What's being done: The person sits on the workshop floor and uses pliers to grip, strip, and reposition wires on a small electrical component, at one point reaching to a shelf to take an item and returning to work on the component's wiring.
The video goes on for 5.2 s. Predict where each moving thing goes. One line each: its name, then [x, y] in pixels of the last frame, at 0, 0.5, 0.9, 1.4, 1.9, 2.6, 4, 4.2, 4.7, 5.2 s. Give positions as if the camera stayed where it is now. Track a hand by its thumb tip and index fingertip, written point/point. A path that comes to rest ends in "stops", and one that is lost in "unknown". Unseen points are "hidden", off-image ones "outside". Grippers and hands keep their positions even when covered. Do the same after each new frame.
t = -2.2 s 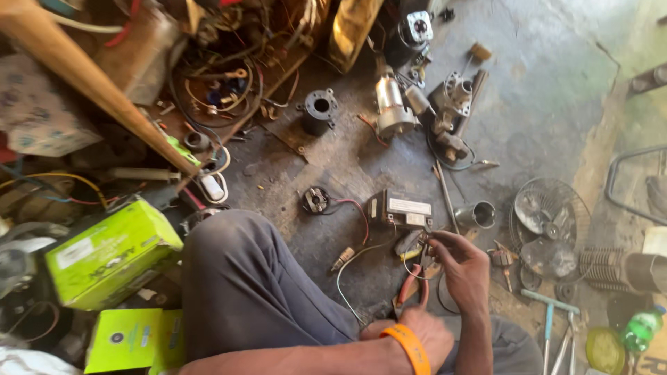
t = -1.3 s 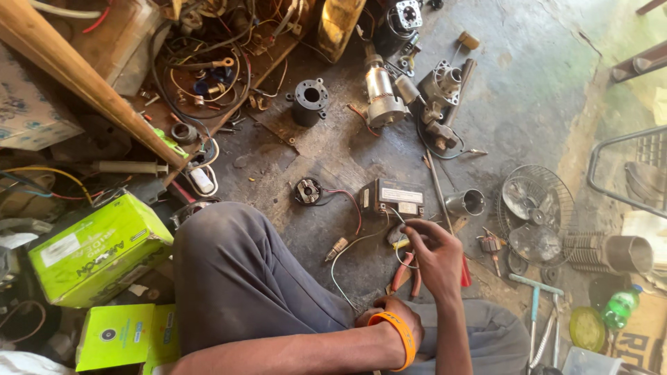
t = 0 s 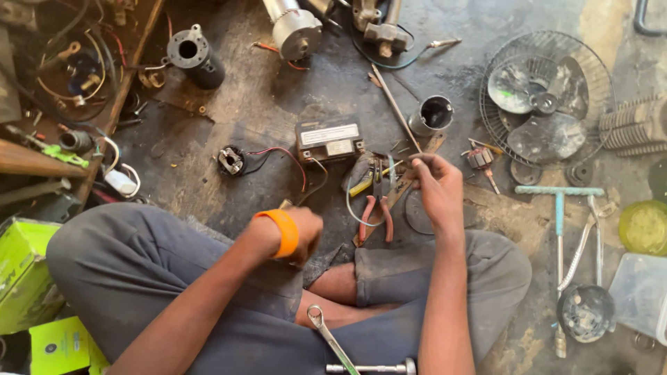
short grey wire: [356, 214] [355, 218] [358, 207] [371, 197] stops
long pale green wire: [307, 195] [333, 209] [321, 167] [321, 169] [322, 171] stops
left hand: [295, 263]/[301, 258] [351, 175]/[353, 177] [361, 179]/[365, 187] [364, 183]/[364, 185] [367, 186]/[365, 186] [368, 191]/[368, 193] [367, 191]/[366, 197] stops
right hand: [419, 158]/[414, 155] [394, 164]/[392, 159] [362, 171]/[358, 167] [370, 159]/[372, 153] stops

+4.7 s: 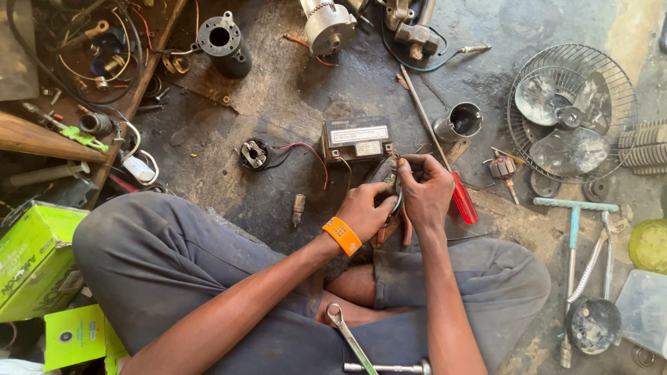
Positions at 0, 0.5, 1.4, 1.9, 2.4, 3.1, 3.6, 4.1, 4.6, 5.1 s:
right hand: [401, 160]/[402, 159] [401, 161]/[401, 160] [400, 161]/[400, 161] [398, 162]/[398, 161] [398, 162]/[398, 160] [400, 160]/[400, 160] [400, 160]/[400, 158] [399, 163]/[413, 150] stops

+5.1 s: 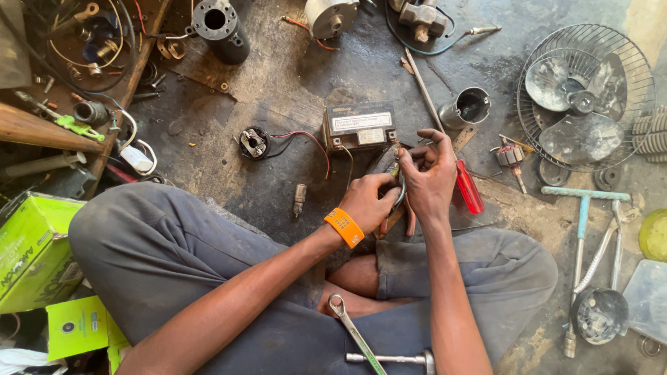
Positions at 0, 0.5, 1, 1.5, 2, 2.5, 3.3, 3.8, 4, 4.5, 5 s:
short grey wire: [402, 189] [409, 183] [410, 174] [409, 178] [405, 184] [400, 171] [411, 176] [407, 190] stops
long pale green wire: [351, 168] [353, 167] [353, 158] [353, 158] [346, 158] [341, 159] [346, 162] stops
left hand: [399, 189]/[398, 195] [410, 193]/[402, 193] [406, 184]/[406, 189] [407, 187]/[406, 190] [397, 192]/[393, 189] [390, 185]/[378, 188] [403, 180]/[393, 174] [407, 191]/[401, 189] stops
right hand: [403, 151]/[420, 135] [411, 147]/[423, 136] [429, 148]/[417, 141] [420, 149]/[418, 145] [415, 144]/[411, 151] [406, 141]/[399, 140] [419, 143]/[417, 136] [413, 150]/[415, 148] [409, 153]/[413, 149] stops

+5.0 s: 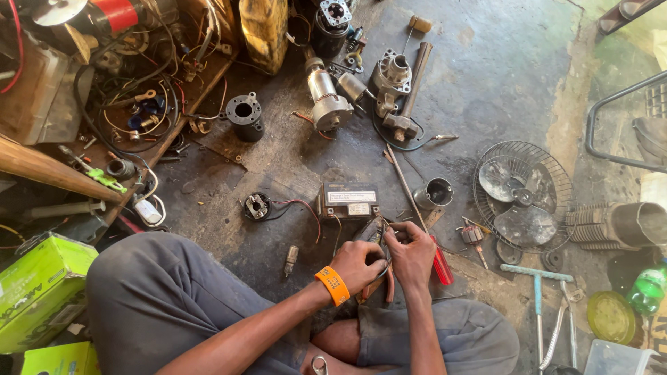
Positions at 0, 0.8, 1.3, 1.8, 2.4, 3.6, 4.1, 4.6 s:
small test bulb with socket: [291, 259] [291, 259] [291, 259] [291, 259] [291, 259] [291, 259] [289, 259] [293, 198]
short grey wire: [386, 262] [385, 263] [386, 264] [393, 252] [394, 238] [354, 275] [355, 275] [362, 273]
long pale green wire: [339, 234] [339, 234] [339, 235] [340, 231] [340, 224] [240, 282] [309, 269] [309, 269]
left hand: [384, 260]/[380, 259] [384, 261]/[381, 258] [385, 260]/[381, 260] [386, 261]/[384, 262] [380, 247]/[382, 247] [234, 167]/[248, 165] [296, 246]/[290, 231] [301, 206]/[296, 193]
right hand: [388, 230]/[391, 227] [388, 230]/[391, 228] [388, 230]/[391, 228] [396, 223]/[394, 221] [423, 220]/[410, 220] [414, 260]/[403, 252] [407, 263]/[399, 249] [405, 253]/[403, 238]

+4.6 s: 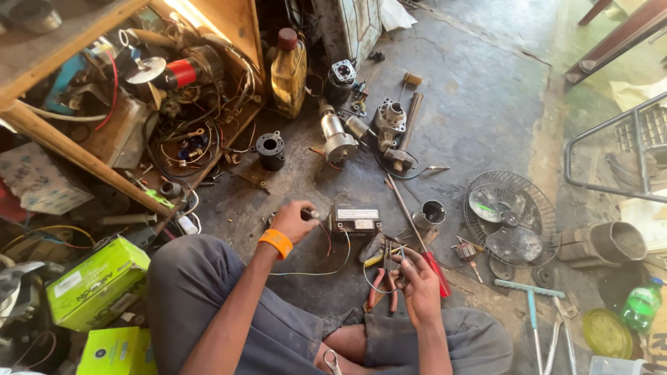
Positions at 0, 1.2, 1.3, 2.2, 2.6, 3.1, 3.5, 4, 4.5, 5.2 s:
small test bulb with socket: [310, 215] [339, 224] [339, 224] [336, 226] [332, 227] [335, 228] [331, 226] hidden hidden hidden
short grey wire: [369, 280] [356, 256] [356, 256] [355, 258] [356, 254] hidden hidden hidden hidden hidden
left hand: [316, 222]/[312, 212] [337, 228]/[336, 215] [337, 228]/[337, 215] [348, 217]/[347, 234] [343, 229]/[340, 235] [350, 234]/[348, 230] [348, 230]/[344, 226] [348, 236]/[346, 232] [348, 234]/[341, 236] [345, 246]/[343, 243]
right hand: [406, 261]/[404, 249] [364, 234]/[366, 231] [364, 234]/[365, 232] [370, 241]/[369, 232] [358, 240]/[359, 232] [355, 231]/[352, 233] [352, 240]/[350, 229] [350, 239]/[351, 239] [350, 246]/[353, 242] [352, 249]/[353, 250]

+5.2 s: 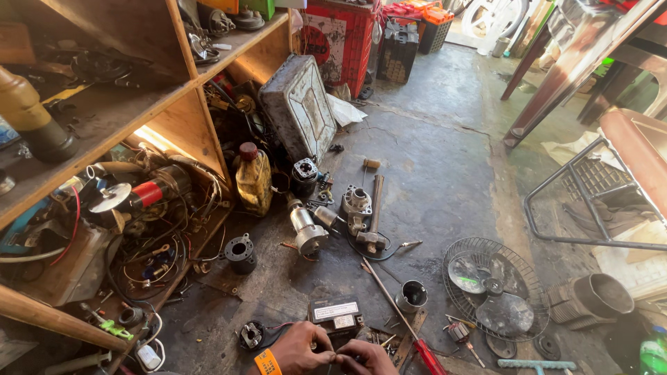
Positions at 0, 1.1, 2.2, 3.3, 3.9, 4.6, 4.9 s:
left hand: [330, 358]/[327, 353] [312, 332]/[312, 317] [318, 335]/[313, 323] [317, 337]/[324, 310] [319, 337]/[323, 314] [321, 340]/[327, 314] [321, 342]/[327, 315]
right hand: [340, 357]/[341, 357] [360, 346]/[353, 338] [354, 347]/[352, 344] [347, 347]/[346, 338] stops

